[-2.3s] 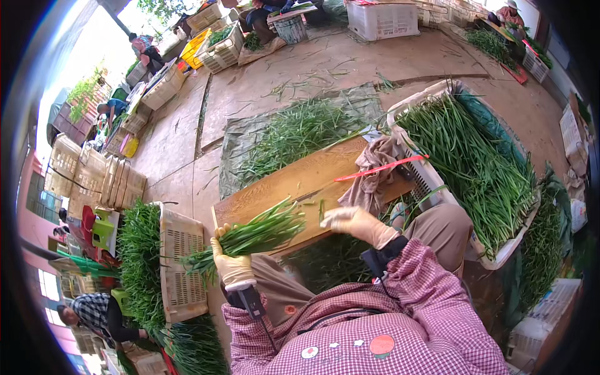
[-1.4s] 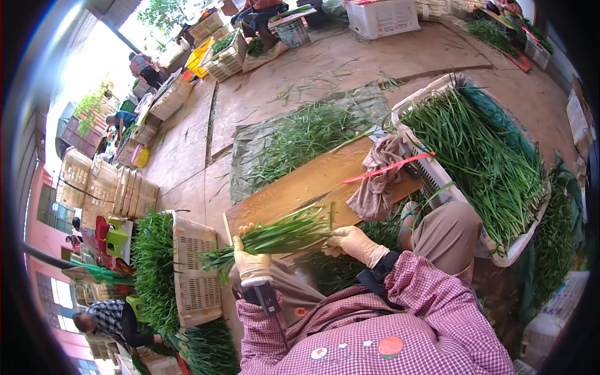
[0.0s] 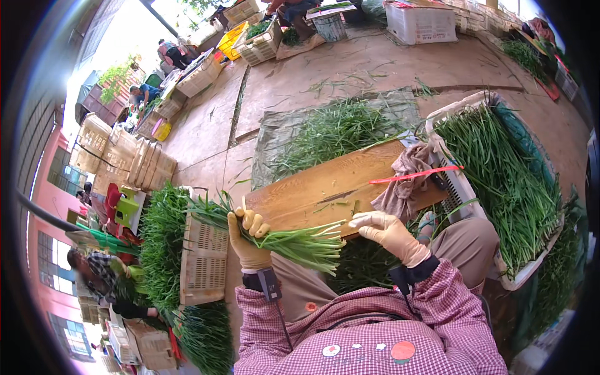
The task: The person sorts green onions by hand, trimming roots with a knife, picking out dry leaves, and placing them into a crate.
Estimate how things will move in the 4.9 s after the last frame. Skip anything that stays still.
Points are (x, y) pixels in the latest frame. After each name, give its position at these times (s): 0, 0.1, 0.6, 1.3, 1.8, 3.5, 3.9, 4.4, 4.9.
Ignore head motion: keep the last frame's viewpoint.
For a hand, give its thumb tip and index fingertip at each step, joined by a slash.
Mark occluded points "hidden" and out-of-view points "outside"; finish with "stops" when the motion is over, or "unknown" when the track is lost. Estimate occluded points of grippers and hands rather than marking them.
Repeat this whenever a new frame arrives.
slim bunch of green onions: (277, 241) (279, 240) (270, 242) (271, 243) (276, 243) (267, 232) (282, 231) (276, 233) (261, 223)
left hand: (229, 214)/(239, 212) (231, 214)/(242, 212) (217, 222)/(227, 223) (219, 224)/(233, 228) (225, 224)/(242, 232) (213, 220)/(226, 227) (222, 216)/(236, 222) (222, 216)/(231, 224) (213, 207)/(226, 210)
right hand: (362, 232)/(358, 226) (349, 244)/(345, 237) (378, 259)/(381, 251) (378, 259)/(381, 256) (356, 267)/(362, 262) (357, 265)/(352, 258) (320, 248)/(312, 243) (335, 245)/(331, 220) (366, 232)/(368, 221)

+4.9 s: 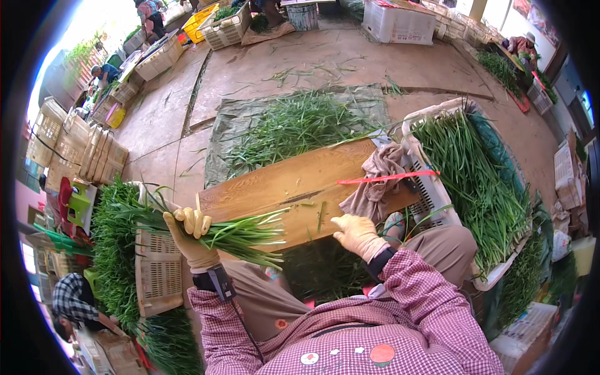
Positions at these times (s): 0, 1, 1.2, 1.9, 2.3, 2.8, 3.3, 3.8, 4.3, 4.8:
slim bunch of green onions: (221, 234) (235, 206) (258, 200) (275, 199) (279, 201) (273, 202) (276, 199) (271, 196) (273, 188) (273, 189)
left hand: (164, 216)/(180, 220) (229, 186)/(242, 190) (254, 178)/(262, 185) (283, 218)/(268, 209) (272, 219)/(267, 212) (273, 220)/(267, 211) (276, 216)/(270, 209) (280, 208)/(248, 199) (298, 210)/(265, 191) unknown
right hand: (334, 237)/(335, 225) (331, 264)/(324, 261) (327, 223)/(324, 220) (287, 227)/(296, 216) (306, 218)/(309, 217) (287, 218)/(290, 213) (289, 231)/(295, 228) (299, 227)/(299, 222) (299, 232)/(305, 228) (298, 232)/(299, 224)

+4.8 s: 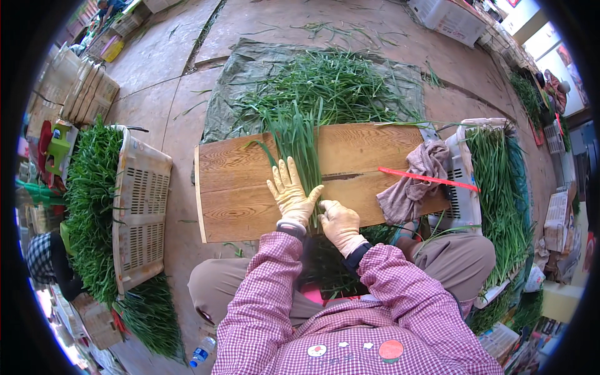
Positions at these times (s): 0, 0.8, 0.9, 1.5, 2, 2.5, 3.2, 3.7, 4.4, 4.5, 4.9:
slim bunch of green onions: (300, 159) (300, 160) (302, 151) (280, 172) stops
right hand: (320, 215)/(323, 205) (330, 213)/(331, 200) (316, 213)/(315, 198) (376, 233)/(365, 201) (372, 281)/(388, 228) (393, 263)/(418, 225) (397, 258)/(399, 237) (384, 261)/(388, 235) (397, 261)/(415, 235) (397, 262)/(412, 235) (403, 258)/(415, 236)

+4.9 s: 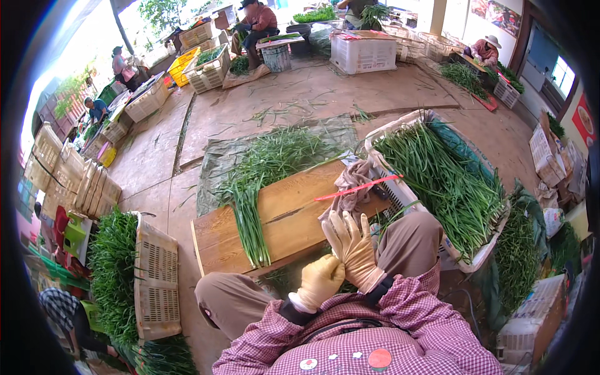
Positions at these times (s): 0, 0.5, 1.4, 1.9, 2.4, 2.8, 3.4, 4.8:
thick bunch of green onions: hidden hidden hidden hidden hidden (409, 148) (412, 145) (427, 151)
left hand: (342, 265)/(340, 265) (331, 251)/(328, 245) (301, 255)/(303, 252) (332, 267)/(333, 265) (320, 274)/(322, 272) (319, 276)/(321, 274) (337, 259)/(339, 257) (403, 168)/(406, 154)
right hand: (335, 245)/(326, 221) (330, 252)/(320, 230) (480, 218)/(487, 209) (437, 167)/(444, 158) (410, 137)/(425, 120) (411, 141)/(426, 122) (418, 139)/(426, 130) (417, 173)/(420, 158)

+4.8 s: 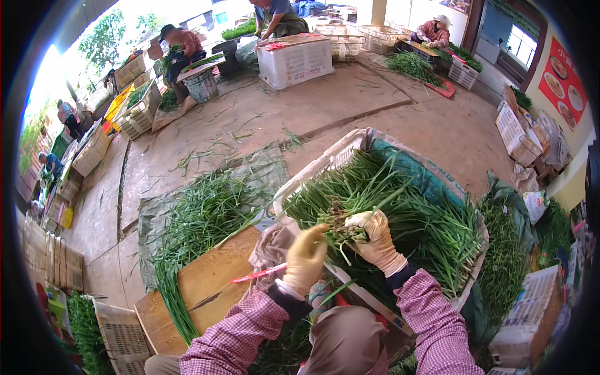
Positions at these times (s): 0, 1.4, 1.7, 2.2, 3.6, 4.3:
thick bunch of green onions: (361, 208) (378, 240) (385, 241) (466, 231) (189, 343) (197, 315)
left hand: (324, 244)/(324, 226) (350, 252)/(361, 217) (346, 251)/(357, 217) (348, 252)/(357, 218) (169, 325)/(194, 308) (197, 318)/(216, 312)
right hand: (349, 240)/(349, 223) (359, 272)/(360, 262) (367, 271)/(370, 264) (517, 218)/(519, 208) (204, 371)/(205, 370) (205, 304)/(210, 298)

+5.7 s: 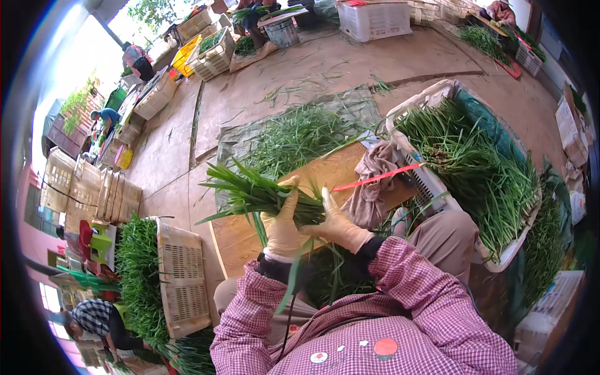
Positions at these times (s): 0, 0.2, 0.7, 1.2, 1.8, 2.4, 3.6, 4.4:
thick bunch of green onions: (283, 202) (283, 206) (248, 219) (247, 215) (264, 238) (238, 231) (229, 270) (220, 273)
left hand: (298, 191)/(296, 182) (288, 196)/(286, 191) (227, 198)/(238, 196) (246, 197)/(253, 197) (232, 196)/(237, 199) (184, 202)/(195, 203) (164, 248)/(187, 260) (143, 272)/(163, 276)
right hand: (305, 225)/(326, 183) (302, 240)/(309, 215) (313, 254)/(314, 254) (296, 238)/(291, 216) (319, 288)/(300, 269) (350, 284)/(345, 266) (340, 248)/(343, 238) (315, 237)/(306, 253)

